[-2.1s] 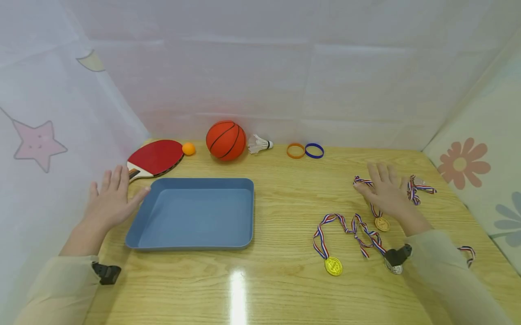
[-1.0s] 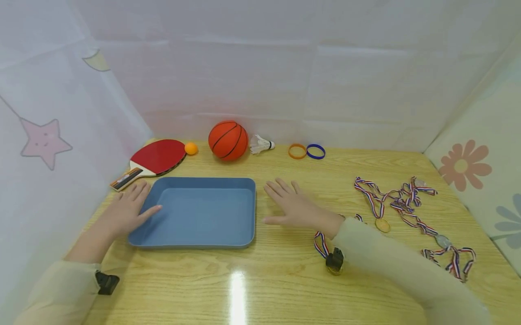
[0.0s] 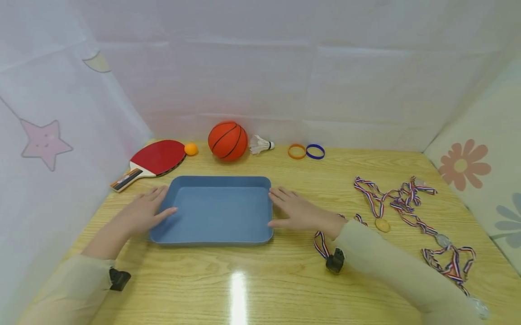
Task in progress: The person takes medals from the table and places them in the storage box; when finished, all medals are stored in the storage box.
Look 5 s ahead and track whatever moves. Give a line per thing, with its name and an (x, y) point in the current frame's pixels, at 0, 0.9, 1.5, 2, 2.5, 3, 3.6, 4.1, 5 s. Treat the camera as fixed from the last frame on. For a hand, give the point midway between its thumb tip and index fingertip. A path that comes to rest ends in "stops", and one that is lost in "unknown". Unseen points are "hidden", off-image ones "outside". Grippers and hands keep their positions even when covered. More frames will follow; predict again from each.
blue storage tray: (214, 210) (255, 209) stops
gold medal with striped ribbon: (335, 266) (335, 266) (335, 266) (335, 266) (333, 265) (339, 262) (359, 205) (370, 170) (282, 173)
right hand: (262, 208) (299, 207) (304, 206) (324, 232) (326, 264) (330, 258) (349, 200) (362, 162) (272, 166)

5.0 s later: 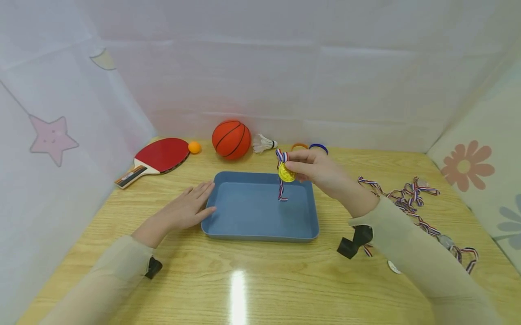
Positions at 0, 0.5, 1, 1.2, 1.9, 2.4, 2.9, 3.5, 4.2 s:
gold medal with striped ribbon: (287, 172) (243, 176) (232, 212) (228, 222) (218, 228) stops
right hand: (276, 164) (234, 168) (224, 203) (221, 213) (214, 223) (214, 224) (221, 219) (297, 202) unknown

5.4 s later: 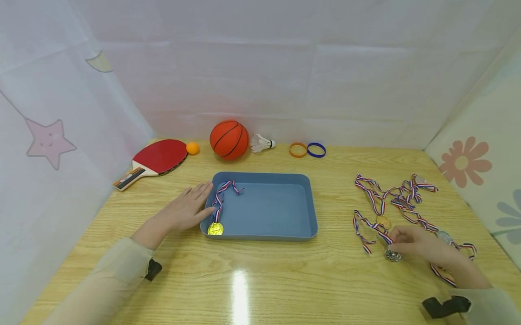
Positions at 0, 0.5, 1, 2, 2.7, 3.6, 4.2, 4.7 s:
silver medal with striped ribbon: (393, 254) (392, 227) (389, 200) (313, 177) (251, 187) (239, 230) (235, 230) (232, 230)
right hand: (385, 244) (382, 217) (379, 188) (303, 164) (240, 176) (228, 223) stops

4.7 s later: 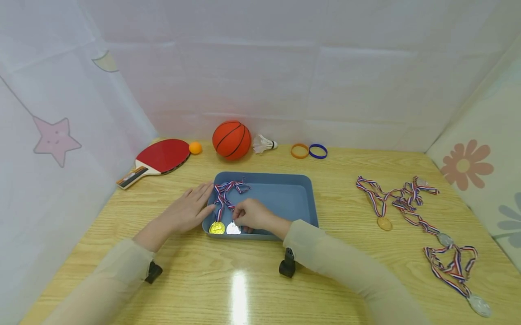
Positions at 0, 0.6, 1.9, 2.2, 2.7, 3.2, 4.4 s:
bronze medal with striped ribbon: (384, 224) (384, 224) (385, 223) (385, 223) (385, 220) (387, 201) (390, 130)
right hand: (228, 223) (238, 214) (377, 219) (375, 219) (374, 214) (379, 191) (385, 119)

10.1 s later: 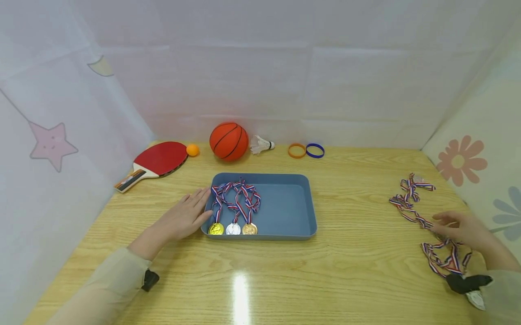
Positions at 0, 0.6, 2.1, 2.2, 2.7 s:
silver medal with striped ribbon: (440, 235) (444, 236) (423, 164) (420, 158) (366, 154)
right hand: (425, 223) (429, 231) (416, 151) (412, 145) (359, 138)

